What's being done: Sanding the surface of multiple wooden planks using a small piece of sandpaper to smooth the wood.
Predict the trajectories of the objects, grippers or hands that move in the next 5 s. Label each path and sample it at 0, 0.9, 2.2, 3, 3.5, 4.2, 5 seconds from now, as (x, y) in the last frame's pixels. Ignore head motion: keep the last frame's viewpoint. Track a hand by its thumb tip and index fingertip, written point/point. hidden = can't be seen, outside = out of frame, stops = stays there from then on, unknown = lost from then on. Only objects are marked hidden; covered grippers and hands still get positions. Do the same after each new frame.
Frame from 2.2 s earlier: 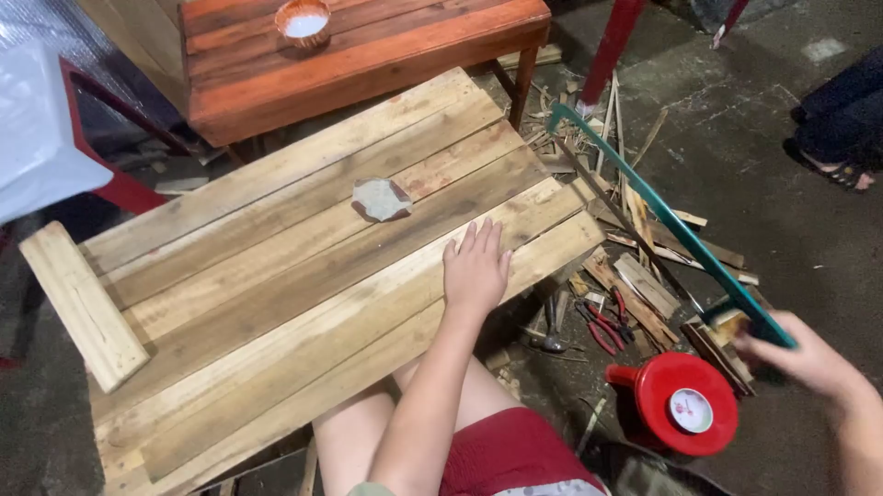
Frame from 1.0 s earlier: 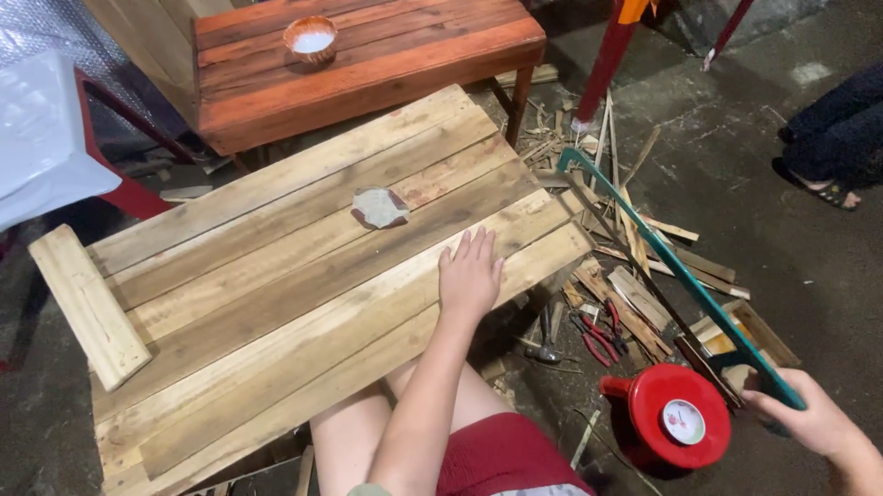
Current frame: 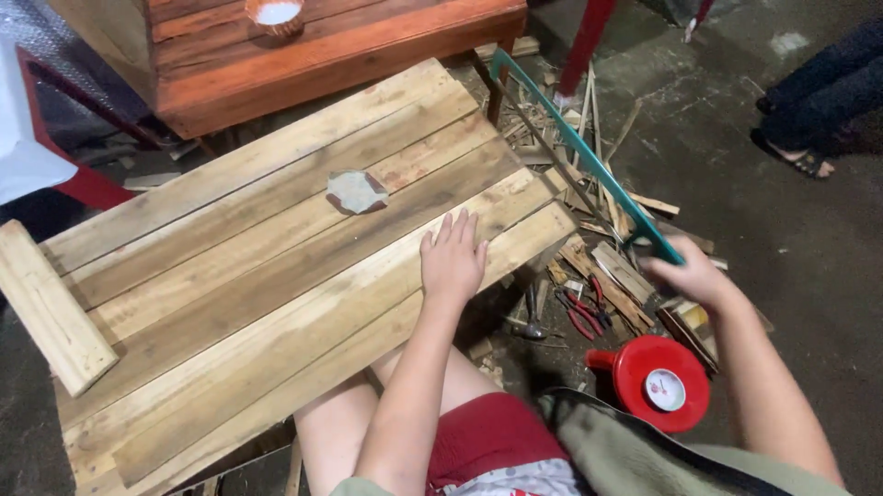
teal hacksaw: (590, 163) (557, 137) (642, 227) (582, 146) (634, 204) (612, 181) (582, 134)
right hand: (640, 265)/(641, 268) (602, 228)/(610, 234) (697, 342)/(695, 341) (632, 237)/(628, 231) (691, 312)/(698, 318) (669, 289)/(667, 288) (624, 230)/(629, 230)

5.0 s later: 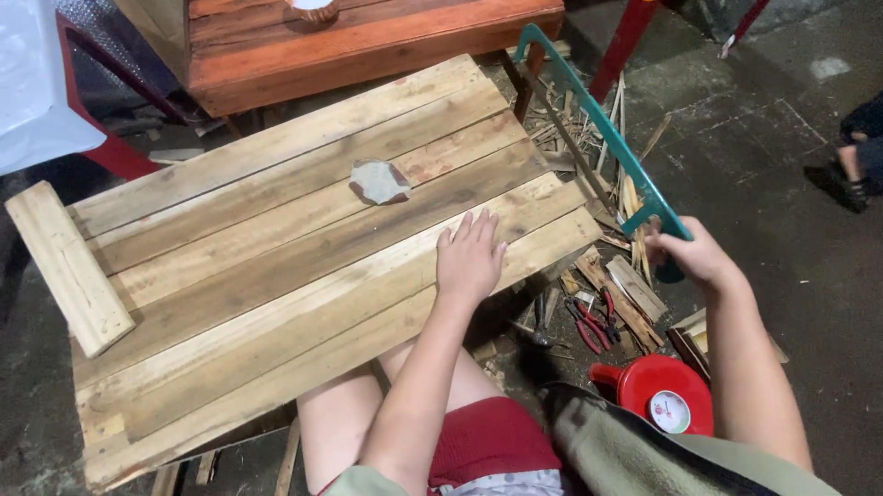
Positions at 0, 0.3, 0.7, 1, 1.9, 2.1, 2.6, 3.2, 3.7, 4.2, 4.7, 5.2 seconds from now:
teal hacksaw: (613, 142) (661, 212) (649, 196) (575, 127) (530, 175) (524, 180) (535, 181) stops
small piece of sandpaper: (378, 182) (378, 182) (378, 182) (378, 182) (378, 182) (378, 182) (378, 182) (409, 184) (418, 202) (413, 202) (335, 286) (350, 286)
left hand: (503, 244)/(495, 215) (502, 246)/(493, 217) (504, 244)/(496, 217) (506, 246)/(498, 220) (502, 254)/(492, 223) (502, 259)/(496, 224) (386, 314)/(374, 289) (262, 368)/(229, 349) (252, 367)/(230, 351) stops
right hand: (648, 243)/(653, 244) (717, 334)/(729, 344) (699, 308)/(708, 319) (616, 214)/(618, 216) (564, 251)/(590, 245) (559, 268)/(581, 242) (448, 197)/(433, 166) (442, 195)/(440, 194) (435, 226)/(444, 222) (431, 220)/(437, 213) (340, 313)/(317, 293) (356, 312)/(340, 297)

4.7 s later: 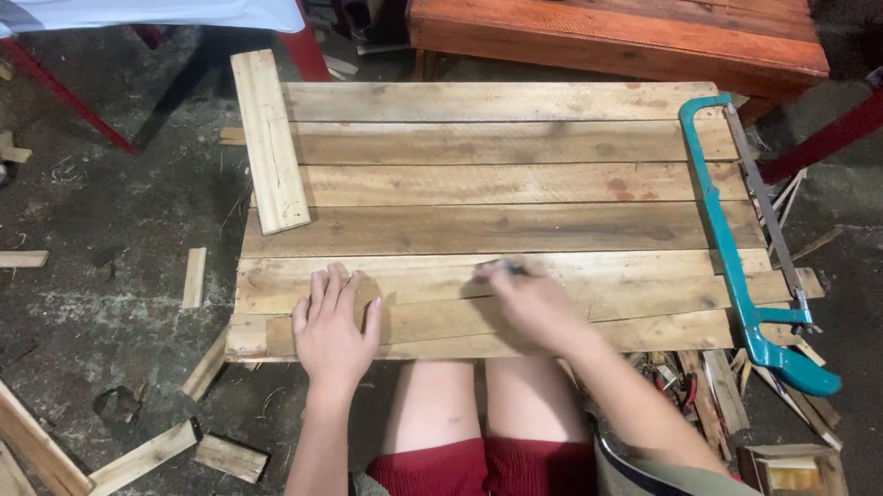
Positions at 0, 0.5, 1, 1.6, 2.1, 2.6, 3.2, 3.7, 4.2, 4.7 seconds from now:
small piece of sandpaper: (505, 269) (506, 271) (512, 271) (558, 266) (535, 274) (555, 267) (603, 263) (587, 272) (674, 270) (696, 261)
right hand: (489, 294)/(476, 264) (492, 296)/(485, 276) (503, 290)/(493, 272) (550, 282)/(547, 278) (534, 298)/(528, 293) (544, 286)/(527, 261) (605, 284)/(596, 267) (574, 292)/(560, 266) (660, 306)/(652, 275) (669, 306)/(667, 272)

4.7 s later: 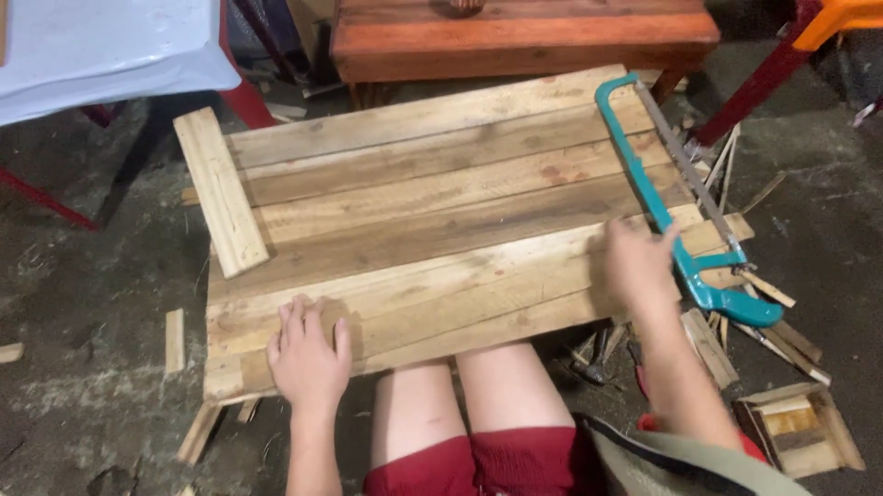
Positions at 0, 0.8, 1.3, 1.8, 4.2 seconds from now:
small piece of sandpaper: (628, 229) (600, 227) (472, 279) (476, 271) (396, 283)
left hand: (341, 323)/(321, 300) (343, 325)/(322, 306) (383, 318)/(363, 299) (523, 312)/(507, 263) (423, 293)/(412, 289)
right hand: (617, 274)/(611, 245) (604, 243)/(593, 245) (472, 308)/(477, 240) (546, 254)/(554, 233) (560, 252)/(565, 226)

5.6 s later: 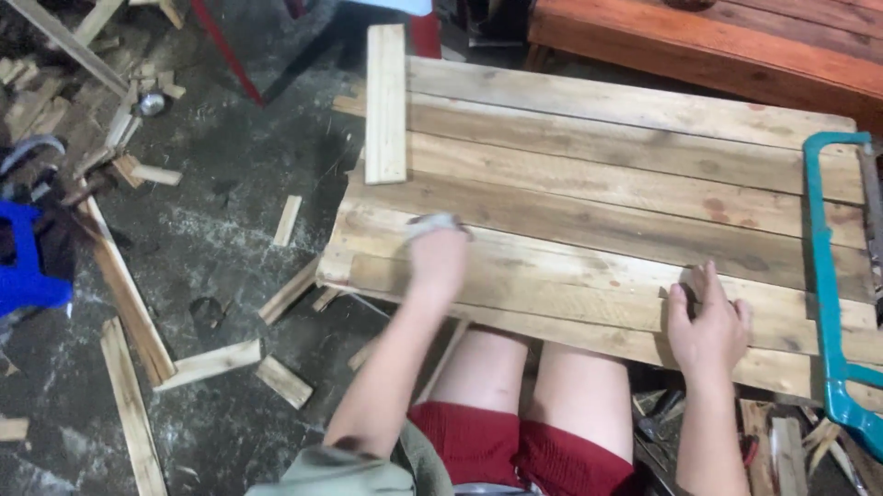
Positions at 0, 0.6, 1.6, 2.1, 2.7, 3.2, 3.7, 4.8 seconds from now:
small piece of sandpaper: (436, 226) (449, 239) (421, 183) (545, 222) (433, 156) (437, 179) (438, 177) (467, 183)
left hand: (459, 254)/(464, 260) (480, 246)/(471, 251) (445, 197)/(430, 193) (569, 256)/(564, 247) (455, 165)/(451, 159) (429, 210)/(450, 163) (441, 207)/(444, 172) (466, 192)/(472, 181)
right hand: (682, 290)/(711, 263) (672, 294)/(697, 270) (669, 292)/(690, 271) (666, 291)/(685, 272) (663, 294)/(681, 274) (661, 295)/(675, 280) (667, 299)/(670, 282) (664, 299)/(662, 307)

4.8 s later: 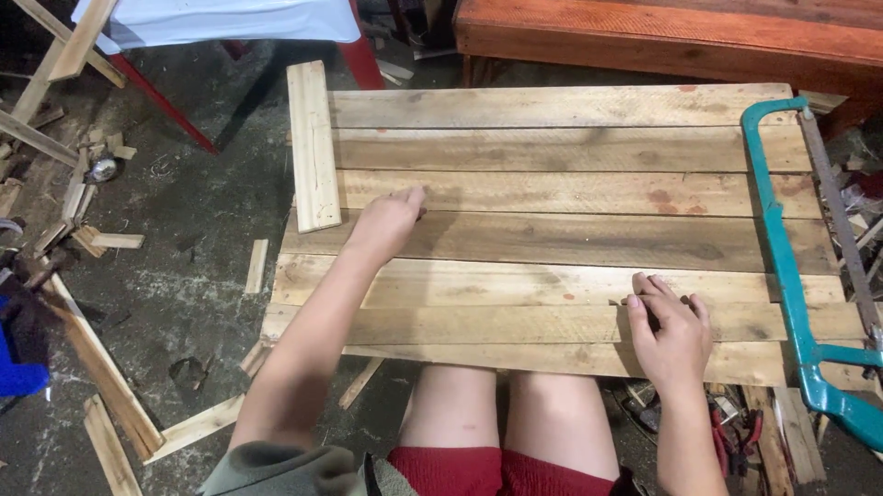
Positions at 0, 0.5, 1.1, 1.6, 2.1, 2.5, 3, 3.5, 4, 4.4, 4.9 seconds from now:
small piece of sandpaper: (413, 205) (429, 195) (382, 186) (432, 197) (469, 205) (415, 194) (414, 193) (495, 210) (510, 214) (384, 206) (372, 199)
left hand: (413, 215)/(417, 202) (442, 209)/(435, 199) (393, 192)/(402, 179) (432, 209)/(440, 191) (475, 223)/(489, 194) (420, 208)/(432, 199) (422, 205)/(432, 193) (491, 219)/(514, 204) (493, 224)/(526, 201) (365, 226)/(394, 191) (364, 218)/(388, 193)
right hand: (629, 297)/(629, 304) (631, 298)/(630, 305) (623, 300)/(628, 303) (621, 303)/(625, 303) (621, 304)/(628, 302) (614, 307)/(640, 274) (613, 308)/(650, 265) (608, 315)/(649, 264) (611, 312)/(654, 265) (616, 304)/(651, 263) (624, 300)/(655, 264)

